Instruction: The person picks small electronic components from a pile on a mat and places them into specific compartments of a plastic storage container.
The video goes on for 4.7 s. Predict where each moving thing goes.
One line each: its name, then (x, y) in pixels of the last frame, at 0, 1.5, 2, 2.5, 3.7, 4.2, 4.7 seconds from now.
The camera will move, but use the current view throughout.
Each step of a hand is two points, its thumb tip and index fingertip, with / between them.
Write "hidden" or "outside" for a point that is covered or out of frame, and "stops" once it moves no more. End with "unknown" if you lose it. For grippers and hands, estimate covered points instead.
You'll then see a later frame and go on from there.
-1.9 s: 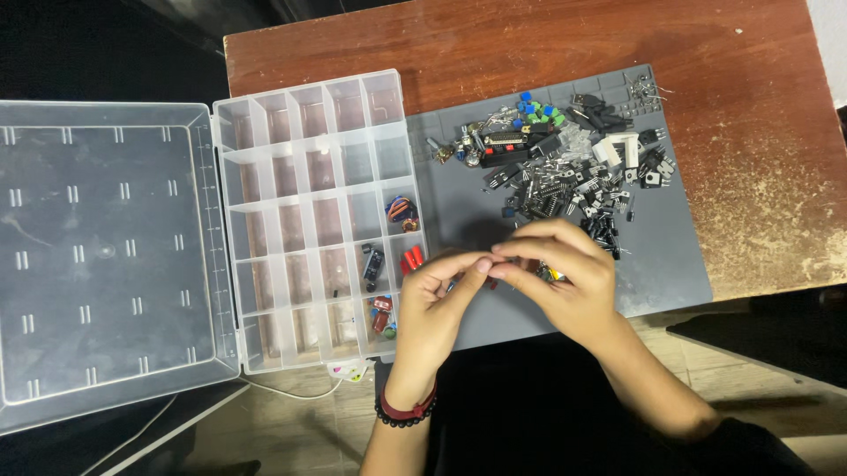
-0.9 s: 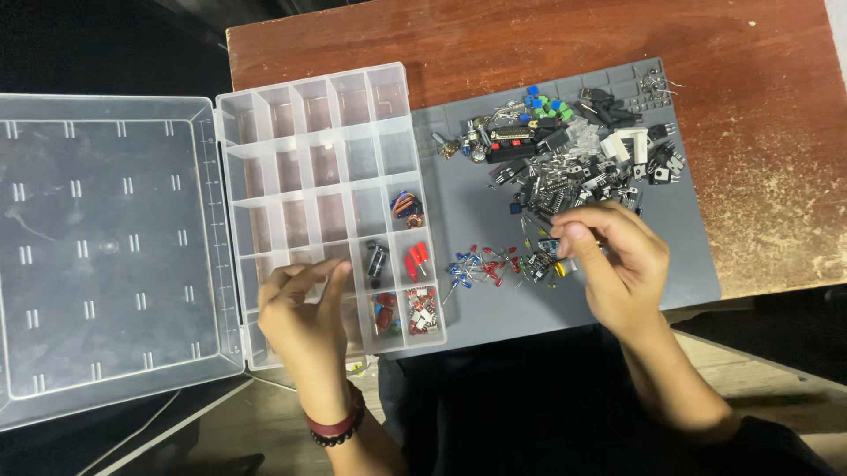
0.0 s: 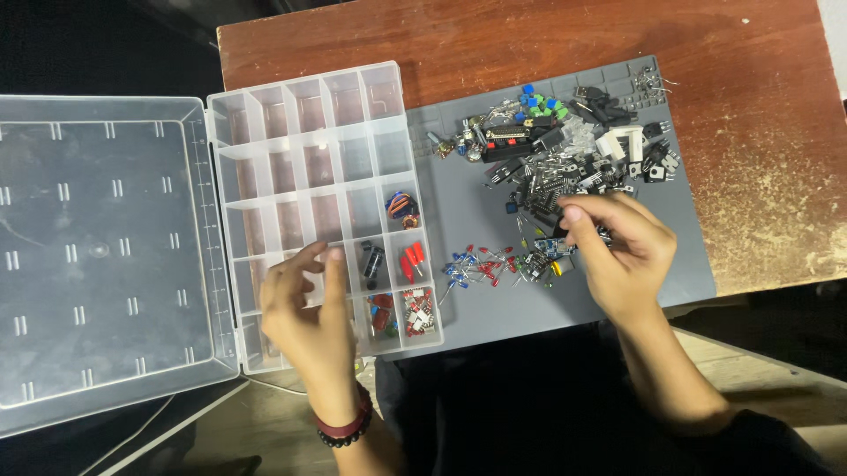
left hand: (334, 253)/(325, 245) (484, 257)/(482, 238) (487, 253)/(490, 246) (477, 263)/(483, 260) (489, 253)/(486, 245) (480, 251)/(483, 251) (479, 250)/(479, 253)
right hand: (571, 206)/(563, 203) (488, 247)/(486, 234) (499, 251)/(495, 245) (488, 257)/(486, 255) (497, 247)/(497, 255) stops

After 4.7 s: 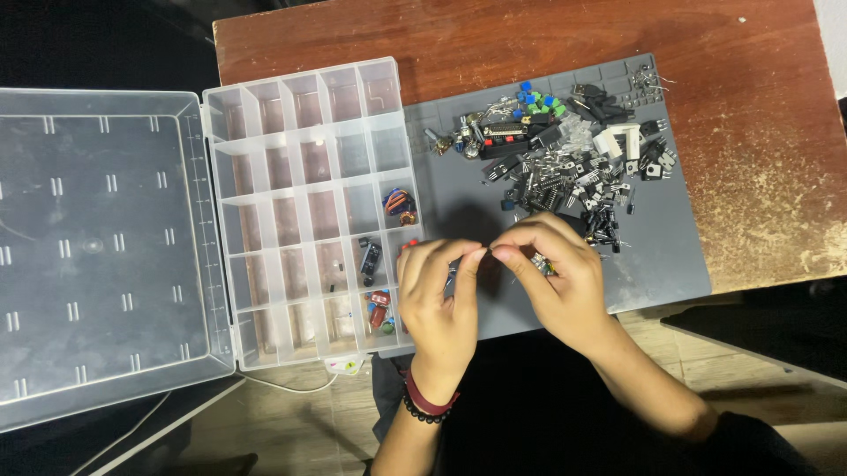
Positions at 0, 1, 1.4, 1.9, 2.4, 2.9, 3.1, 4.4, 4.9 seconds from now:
red LED: (487, 249) (490, 257) (488, 256) (475, 259) (250, 346) hidden hidden (268, 335) (268, 335)
left hand: (477, 247)/(478, 249) (478, 256)/(488, 252) (476, 254)/(484, 253) (463, 260)/(467, 257) (244, 351)/(232, 348) (239, 332)/(224, 324) (274, 317)/(263, 310) (450, 276)/(450, 261) (454, 268)/(455, 247)
right hand: (496, 248)/(495, 250) (497, 252)/(494, 252) (498, 246)/(496, 251) (488, 253)/(489, 244) (528, 223)/(528, 208) (516, 235)/(511, 232) (485, 270)/(485, 259) (470, 257)/(466, 246) (468, 261)/(466, 243)

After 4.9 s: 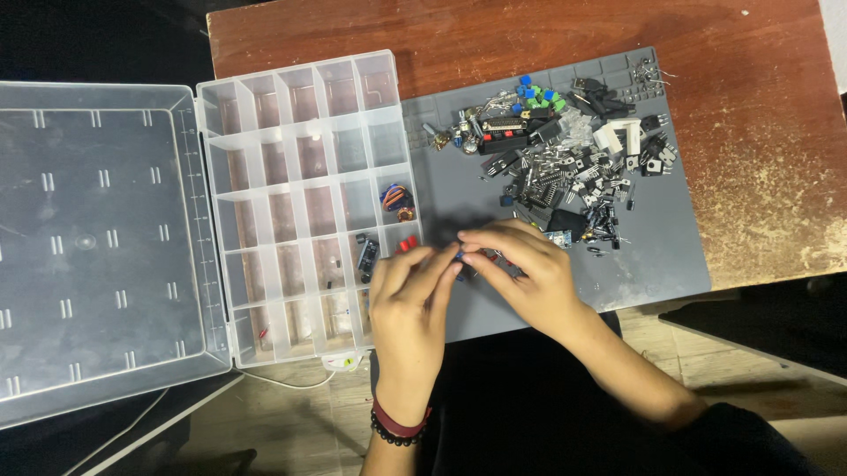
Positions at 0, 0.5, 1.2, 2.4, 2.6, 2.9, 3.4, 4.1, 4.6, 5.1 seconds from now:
blue LED: (459, 255) (467, 265) (458, 267) (471, 275) (472, 273) (471, 267) (478, 269) (485, 272) (486, 274) (478, 271)
left hand: (453, 266)/(454, 244) (458, 269)/(463, 257) (454, 269)/(457, 261) (464, 278)/(476, 269) (462, 276)/(475, 268) (471, 276)/(470, 259) (468, 277)/(468, 266) (475, 280)/(477, 272) (479, 278)/(483, 273) (470, 282)/(474, 273)
right hand: (467, 258)/(465, 240) (473, 263)/(476, 258) (470, 284)/(478, 255) (500, 271)/(487, 266) (494, 271)/(486, 262) (493, 265)/(488, 258) (499, 270)/(489, 263) (491, 276)/(491, 263) (491, 272)/(492, 272) (485, 273)/(487, 272)

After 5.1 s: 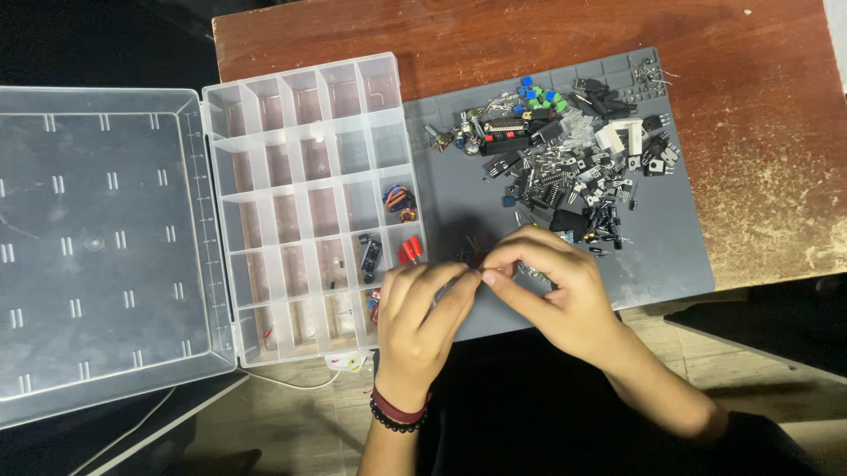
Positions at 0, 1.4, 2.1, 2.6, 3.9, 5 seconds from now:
small pale component with wire legs: hidden hidden hidden (480, 178) (475, 265) (486, 259)
left hand: (471, 282)/(475, 273) (335, 329)/(326, 322) (376, 319)/(370, 313) (422, 322)/(415, 313) (466, 270)/(477, 249) (475, 263)/(480, 251)
right hand: (486, 273)/(488, 272) (543, 227)/(543, 227) (506, 186)/(494, 168) (489, 185)/(480, 178) (478, 265)/(486, 240) (495, 250)/(491, 261)

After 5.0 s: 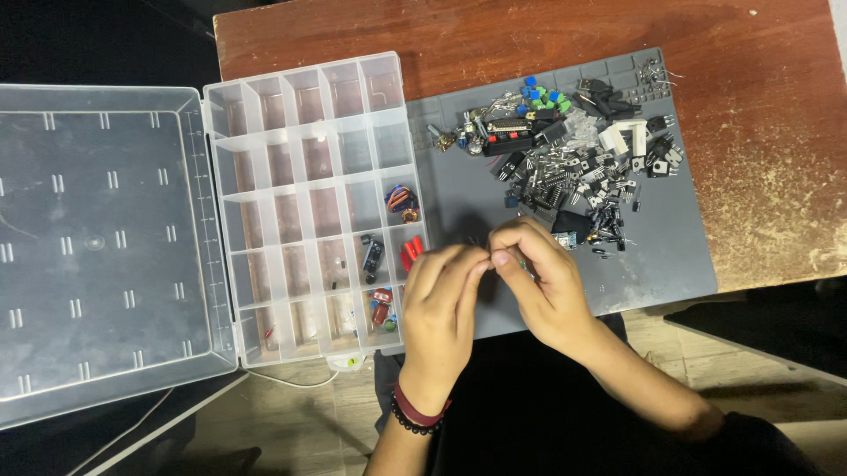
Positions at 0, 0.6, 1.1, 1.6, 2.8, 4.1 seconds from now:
small pale component with wire legs: (490, 260) (471, 264) (483, 260) (384, 262) hidden hidden
left hand: (479, 265)/(484, 252) (458, 257)/(468, 277) (474, 267)/(482, 261) (377, 268)/(384, 263) (403, 265)/(405, 250) (481, 261)/(489, 249)
right hand: (499, 252)/(495, 263) (477, 270)/(474, 264) (494, 255)/(489, 262) (477, 279)/(474, 245) (624, 201)/(623, 185) (566, 244)/(572, 215)

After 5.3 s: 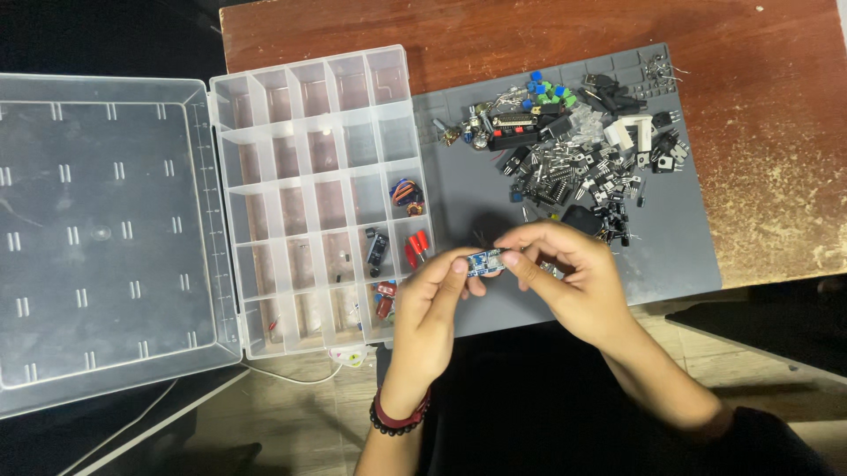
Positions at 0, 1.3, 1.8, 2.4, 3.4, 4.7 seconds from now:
small blue circuit board: (484, 263) (479, 276) (468, 282) (440, 277) (264, 265) (264, 265)
black rounded square module: (581, 221) (581, 221) (581, 221) (581, 221) (575, 227) (520, 239)
left hand: (460, 261)/(486, 257) (484, 272)/(480, 278) (442, 267)/(465, 295) (434, 287)/(445, 264) (237, 263)/(234, 251) (528, 275)/(486, 203)
right hand: (504, 257)/(499, 249) (502, 261)/(505, 291) (472, 298)/(471, 267) (453, 282)/(463, 280) (556, 207)/(562, 206) (520, 231)/(518, 233)

